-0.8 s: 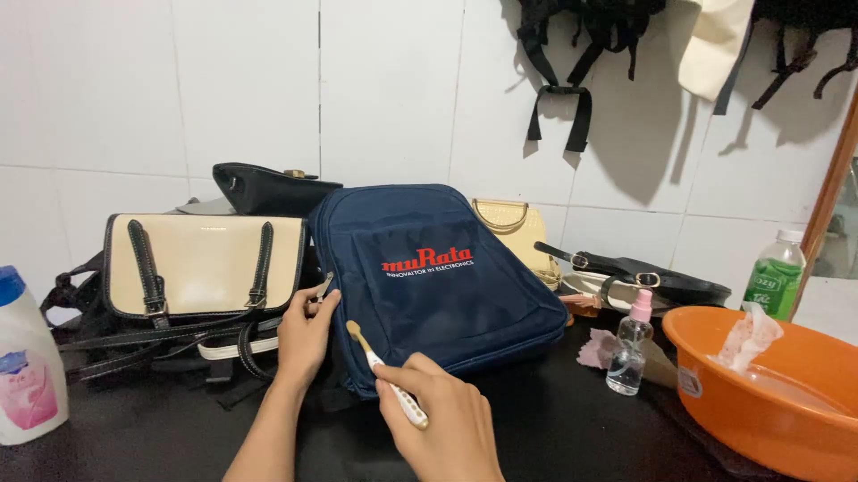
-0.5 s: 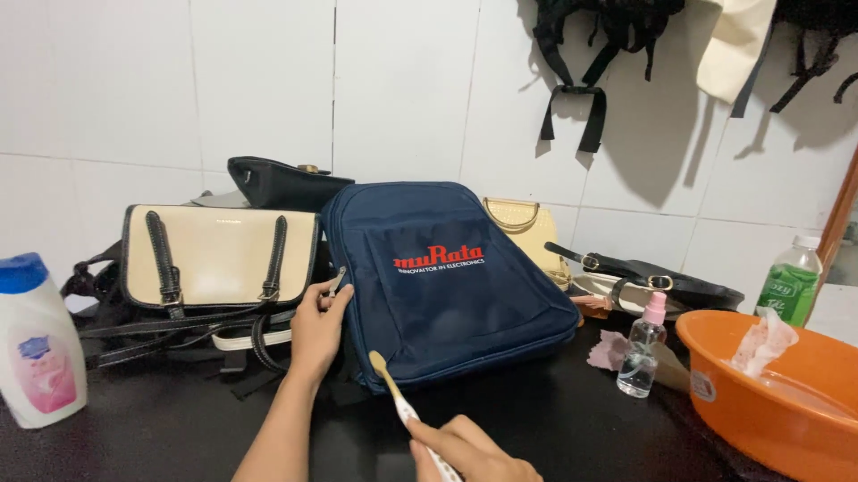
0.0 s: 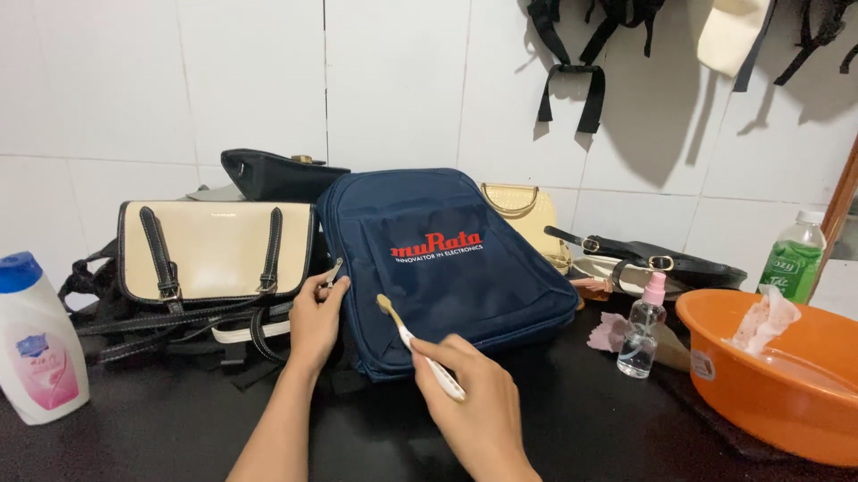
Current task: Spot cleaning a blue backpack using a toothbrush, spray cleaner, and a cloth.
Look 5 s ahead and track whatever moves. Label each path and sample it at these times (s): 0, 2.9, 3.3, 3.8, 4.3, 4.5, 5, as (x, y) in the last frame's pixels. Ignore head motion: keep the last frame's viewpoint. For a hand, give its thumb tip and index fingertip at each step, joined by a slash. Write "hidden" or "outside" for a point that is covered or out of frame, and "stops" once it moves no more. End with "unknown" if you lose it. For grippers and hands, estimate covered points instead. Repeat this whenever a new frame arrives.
white toothbrush with yellowish head: (417, 348) (528, 271) (501, 279) (494, 282) (503, 282) (514, 276) (492, 293)
left hand: (344, 278)/(339, 273) (748, 453)/(437, 395) (331, 184)/(348, 193) (327, 271)/(328, 279) stops
right hand: (417, 357)/(404, 350) (543, 261)/(538, 283) (516, 269)/(514, 296) (505, 269)/(516, 304) (516, 270)/(520, 303) (526, 270)/(529, 298) (508, 280)/(509, 308)

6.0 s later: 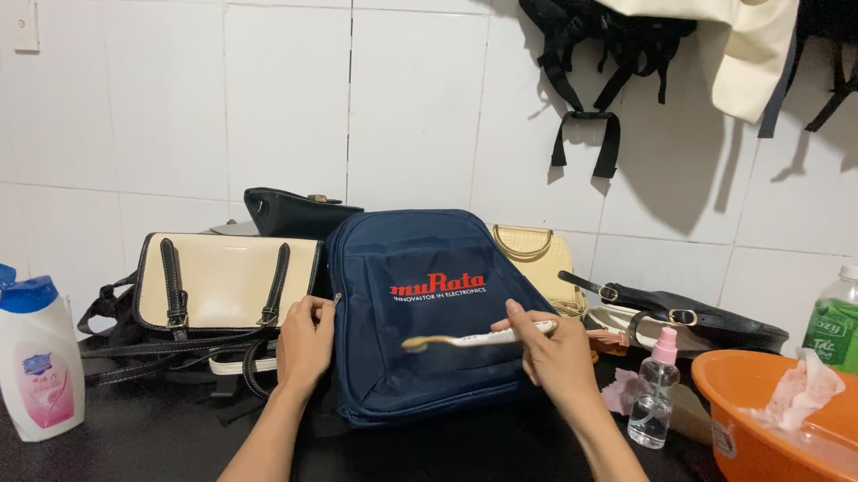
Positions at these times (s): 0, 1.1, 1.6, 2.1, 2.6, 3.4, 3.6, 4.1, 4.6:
white toothbrush with yellowish head: (480, 339) (514, 325) (520, 330) (524, 330) (523, 329) (525, 321) (528, 310) (518, 310) (527, 314)
right hand: (509, 304)/(492, 334) (545, 294)/(520, 319) (562, 294)/(534, 316) (563, 290)/(535, 317) (545, 291)/(541, 327) (555, 289)/(538, 311) (538, 291)/(530, 308) (524, 321)/(523, 314) (534, 328)/(530, 320)

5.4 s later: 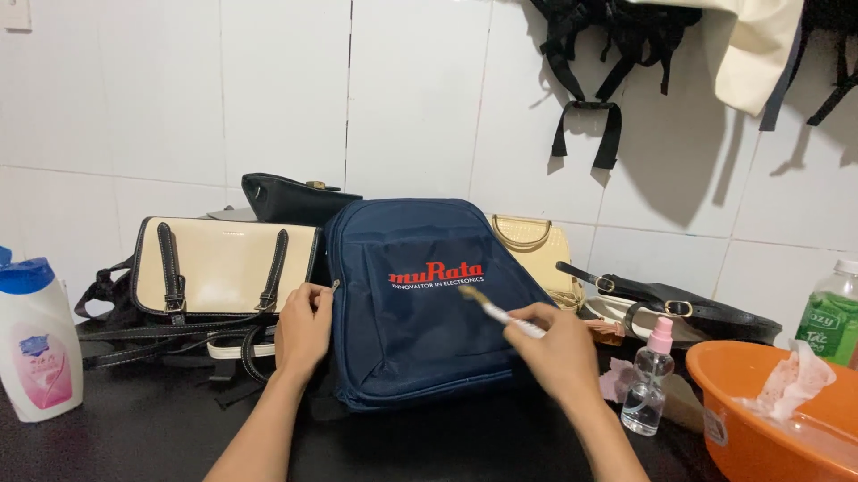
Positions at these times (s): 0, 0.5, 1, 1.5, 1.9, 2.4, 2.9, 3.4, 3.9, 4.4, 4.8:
white toothbrush with yellowish head: (501, 315) (521, 308) (489, 315) (480, 321) (485, 318) (502, 317) (516, 330) (543, 323) (526, 329) (534, 317) (541, 315)
right hand: (510, 333)/(507, 324) (529, 325)/(525, 316) (499, 312)/(492, 314) (500, 310)/(494, 325) (504, 304)/(506, 330) (532, 299)/(518, 297) (525, 295)/(528, 327) (567, 299)/(552, 316) (548, 298)/(534, 318) (545, 294)/(530, 315) (562, 288)/(547, 303)

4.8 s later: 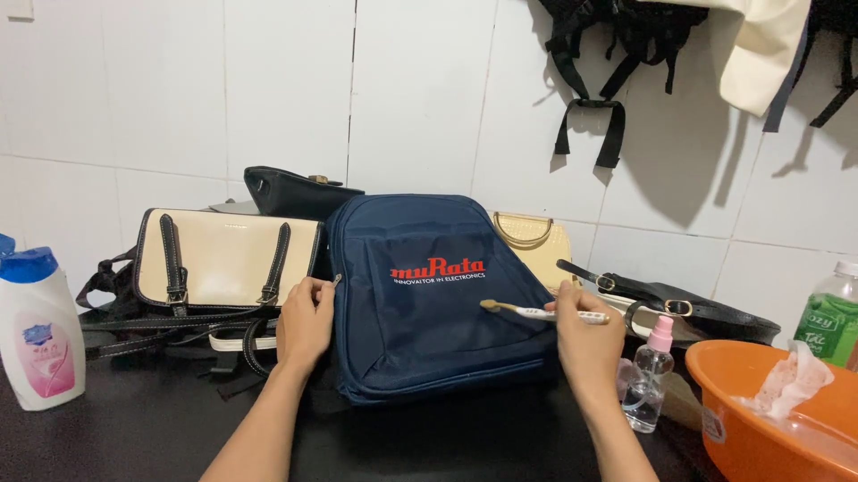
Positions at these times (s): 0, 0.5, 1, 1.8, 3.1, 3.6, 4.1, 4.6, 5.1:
white toothbrush with yellowish head: (543, 313) (541, 314) (550, 312) (520, 314) (556, 307) (500, 324) (492, 325) (497, 321) (538, 313)
left hand: (326, 284)/(331, 294) (329, 281)/(330, 292) (330, 281)/(336, 277) (321, 281)/(332, 277) (305, 268)/(318, 265) (303, 269)/(318, 267) (304, 269)/(320, 267) (312, 271)/(325, 268) (314, 272)/(328, 269)
right hand: (564, 287)/(549, 301) (560, 285)/(545, 302) (572, 286)/(552, 318) (527, 289)/(522, 311) (576, 288)/(557, 309) (514, 292)/(507, 316) (502, 300)/(498, 325) (503, 300)/(505, 328) (549, 279)/(548, 316)

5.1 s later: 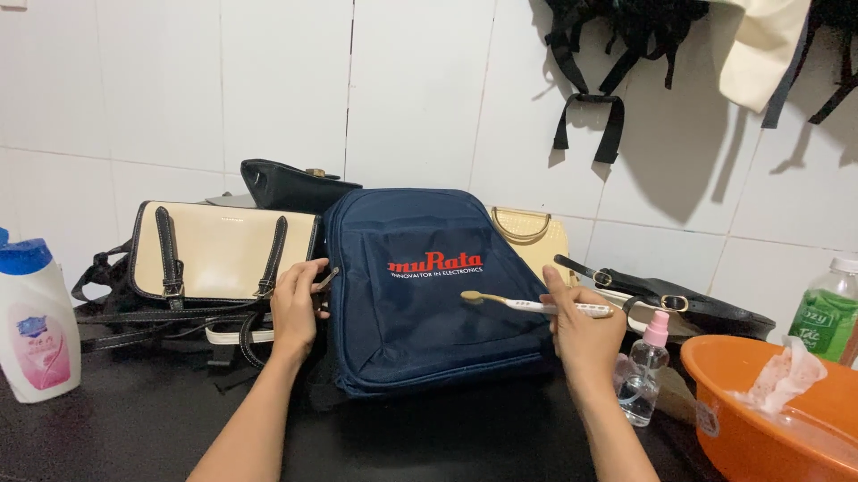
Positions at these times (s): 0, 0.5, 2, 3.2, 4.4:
white toothbrush with yellowish head: (536, 307) (518, 308) (537, 306) (476, 326) (560, 323)
left hand: (313, 266)/(327, 263) (314, 265)/(328, 263) (334, 276)/(331, 267) stops
right hand: (547, 272)/(546, 309) (536, 270)/(523, 300) (556, 284)/(542, 297) (490, 297)/(483, 320) (582, 295)/(567, 308)

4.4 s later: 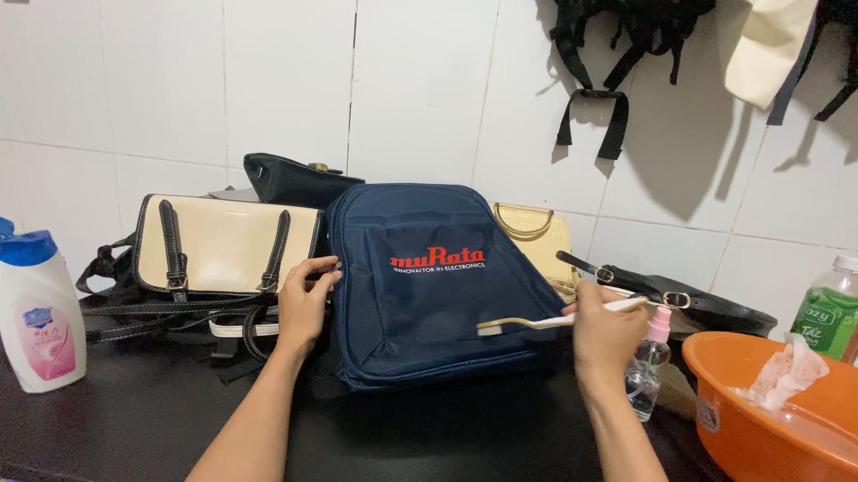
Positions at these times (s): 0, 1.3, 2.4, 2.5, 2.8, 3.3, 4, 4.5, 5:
white toothbrush with yellowish head: (562, 319) (512, 324) (493, 329) (500, 324) (540, 311) (542, 298) (529, 298) (485, 312) (473, 318)
right hand: (584, 291)/(569, 304) (522, 288)/(519, 310) (506, 288)/(510, 317) (516, 287)/(519, 313) (561, 287)/(551, 304) (555, 278)/(551, 300) (538, 277)/(531, 297) (487, 299)/(494, 314) (478, 299)/(482, 321)

